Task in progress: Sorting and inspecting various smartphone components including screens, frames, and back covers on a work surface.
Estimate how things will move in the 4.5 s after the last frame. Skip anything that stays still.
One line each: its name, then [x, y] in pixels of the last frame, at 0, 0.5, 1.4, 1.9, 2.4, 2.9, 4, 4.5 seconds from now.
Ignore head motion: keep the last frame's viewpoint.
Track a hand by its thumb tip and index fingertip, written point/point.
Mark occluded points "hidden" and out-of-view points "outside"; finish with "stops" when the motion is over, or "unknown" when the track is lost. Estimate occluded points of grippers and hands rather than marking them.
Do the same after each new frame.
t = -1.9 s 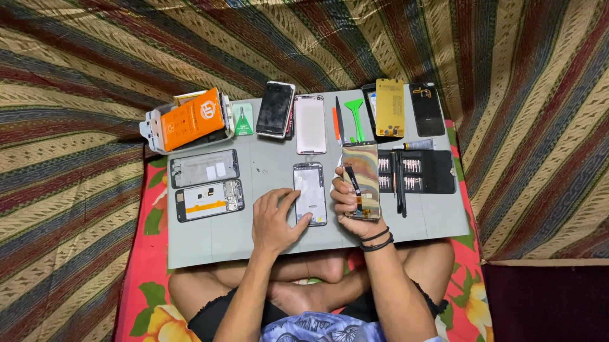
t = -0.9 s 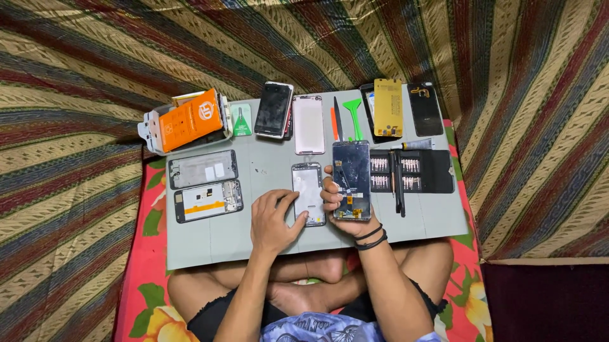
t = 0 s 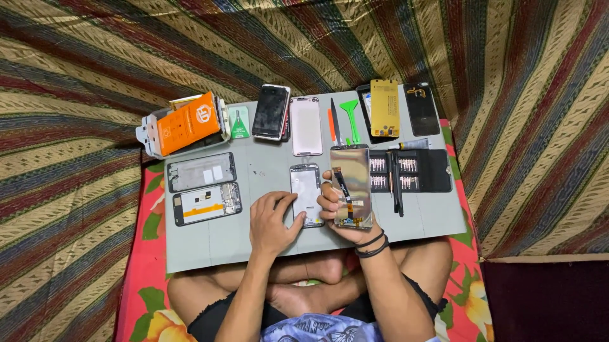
cracked phone screen with mirrored back: [351, 187] [350, 186] [456, 110] [389, 108] stops
black phone back cover: [422, 109] [422, 109] [422, 109] [422, 109] [438, 103] [439, 103] [320, 200] [311, 201]
left hand: [305, 213]/[296, 196] [305, 212]/[297, 195] [306, 212]/[298, 196] [306, 211]/[297, 196] [306, 210]/[298, 196] [306, 211]/[297, 196] [297, 211]/[293, 200] [299, 191]/[300, 189]
right hand: [352, 177]/[326, 173] [353, 173]/[325, 173] [468, 115]/[481, 108] [396, 110]/[406, 103] [423, 111]/[445, 108] [418, 119]/[446, 113] [325, 197]/[324, 192] [323, 205]/[328, 192]

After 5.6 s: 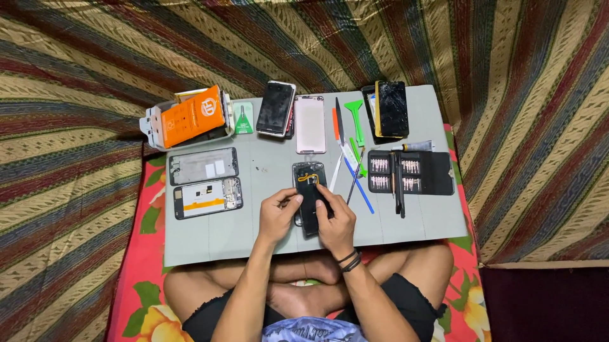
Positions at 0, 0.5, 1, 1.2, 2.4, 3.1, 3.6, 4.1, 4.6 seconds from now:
black phone back cover: [310, 201] [305, 197] [334, 187] [341, 184] [303, 195] [315, 199] [316, 194] [300, 198] [316, 233]
left hand: [299, 197]/[301, 193] [298, 200]/[298, 187] [296, 201]/[302, 188] [295, 199]/[301, 187] [297, 180]/[295, 177] [307, 188]/[308, 178] [308, 186]/[296, 165] [294, 187]/[309, 176] [295, 212]/[331, 212]
right hand: [320, 200]/[318, 185] [284, 226]/[311, 182] [339, 208]/[333, 196] [346, 201]/[339, 192] [314, 210]/[314, 200] [328, 213]/[324, 200] [321, 209]/[321, 200] [305, 237]/[305, 203] [327, 212]/[329, 188]

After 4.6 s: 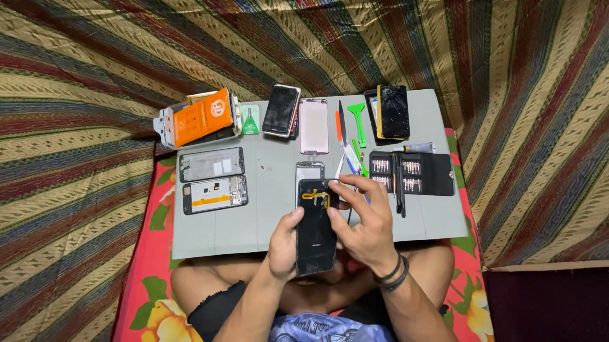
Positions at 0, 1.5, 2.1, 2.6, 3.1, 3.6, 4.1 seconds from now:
black phone back cover: [316, 226] [322, 230] [326, 224] stops
left hand: [296, 207]/[331, 208] [302, 206]/[320, 223] [320, 204]/[318, 188] [322, 204]/[320, 197] [329, 206]/[327, 197] [329, 208]/[326, 201] [326, 208]/[324, 213]
right hand: [326, 206]/[328, 182] [331, 212]/[336, 188] [336, 213]/[340, 193] [336, 211]/[339, 194] [340, 213]/[341, 193] stops

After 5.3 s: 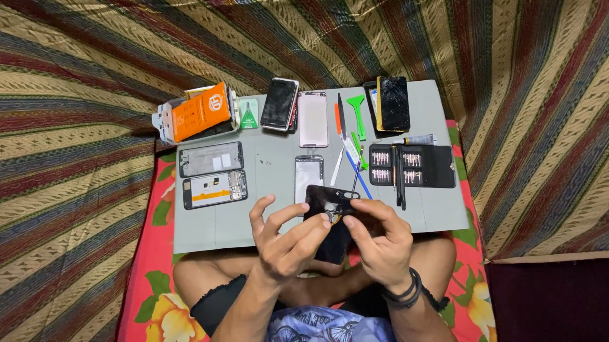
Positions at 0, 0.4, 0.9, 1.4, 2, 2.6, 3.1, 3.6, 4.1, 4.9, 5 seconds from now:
black phone back cover: [331, 222] [332, 223] [332, 226] [331, 226] [331, 227] [329, 228] [326, 231] stops
left hand: [345, 244]/[328, 226] [328, 223]/[330, 230] [346, 250]/[330, 234] [343, 249]/[335, 237] [323, 213]/[311, 211] [322, 223]/[309, 185] [324, 220]/[314, 189] [321, 216]/[310, 190] [322, 217]/[313, 191] [318, 216]/[308, 193] [318, 216]/[305, 193]

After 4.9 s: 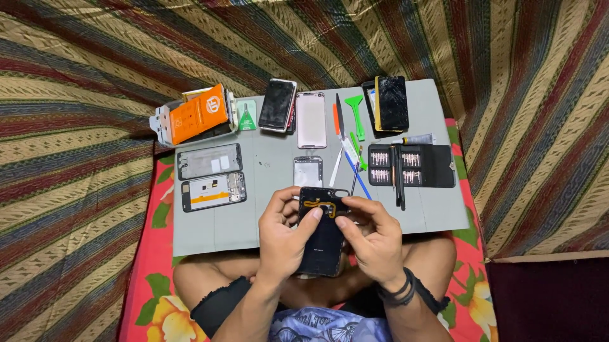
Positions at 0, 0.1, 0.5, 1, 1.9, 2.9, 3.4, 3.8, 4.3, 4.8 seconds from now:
black phone back cover: [322, 232] [322, 232] [319, 230] [317, 225] [313, 223] [303, 219] [302, 215] [308, 208] [313, 195] [346, 199]
left hand: [317, 216]/[306, 192] [317, 216]/[304, 192] [314, 207]/[300, 191] [309, 202]/[300, 187] [303, 214]/[300, 189] [298, 214]/[300, 197] [302, 206]/[303, 191] [301, 200]/[305, 187] [303, 195]/[304, 181] [298, 205]/[285, 186]
right hand: [341, 225]/[345, 203] [340, 225]/[344, 203] [345, 217]/[353, 190] [338, 220]/[333, 216] [335, 220]/[332, 211] unknown

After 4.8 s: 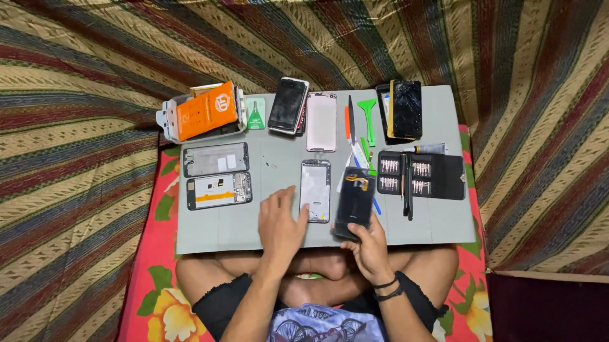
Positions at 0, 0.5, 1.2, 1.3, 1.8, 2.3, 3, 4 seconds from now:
black phone back cover: [354, 203] [323, 200] [334, 207] [337, 213] [355, 207] [356, 207] [346, 205] [341, 207]
phone midframe with silver plate: [315, 191] [315, 191] [315, 191] [315, 191] [324, 190] [318, 188] [313, 199] [315, 204]
left hand: [306, 208]/[294, 188] [337, 217]/[326, 197] [323, 217]/[323, 201] [326, 219]/[325, 204] [332, 211]/[310, 177] [312, 204]/[305, 185] [300, 207]/[301, 196] [301, 213]/[295, 198]
right hand: [351, 227]/[353, 207] [332, 226]/[336, 221] [343, 218]/[346, 203] [348, 219]/[347, 208] [369, 217]/[368, 210] [370, 217]/[368, 211] [360, 215]/[357, 209] [356, 216]/[353, 210]

